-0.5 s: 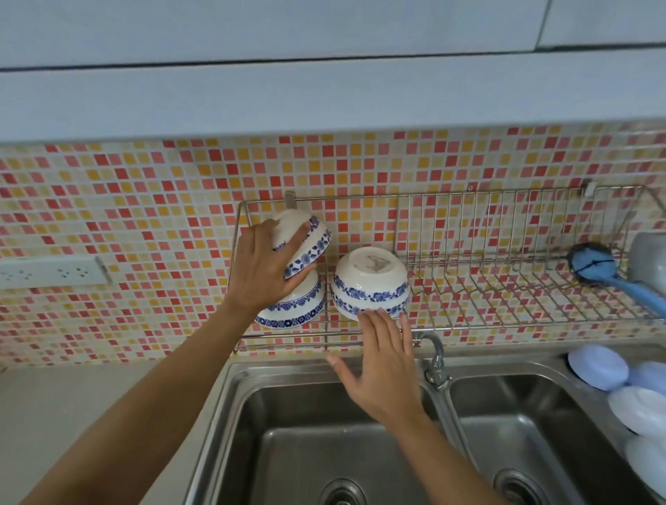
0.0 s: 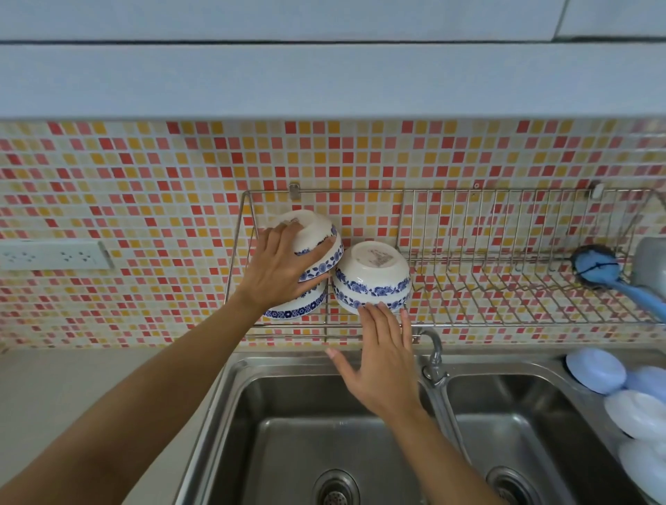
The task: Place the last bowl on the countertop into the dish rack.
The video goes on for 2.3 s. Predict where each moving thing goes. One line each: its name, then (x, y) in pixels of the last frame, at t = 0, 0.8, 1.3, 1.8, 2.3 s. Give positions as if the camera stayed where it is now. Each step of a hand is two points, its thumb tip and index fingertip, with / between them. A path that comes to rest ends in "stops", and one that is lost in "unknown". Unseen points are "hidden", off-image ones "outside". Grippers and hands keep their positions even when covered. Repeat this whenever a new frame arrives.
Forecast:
white bowl with blue floral rim: (307, 245) (291, 270) (288, 270) (283, 272) (283, 272)
left hand: (326, 266)/(322, 233) (314, 289)/(308, 258) (307, 310)/(312, 264) (296, 313)/(269, 278) (292, 327)/(269, 290)
right hand: (329, 345)/(361, 309) (330, 345)/(364, 304) (328, 345)/(364, 304) (332, 331)/(375, 288) (333, 345)/(366, 300)

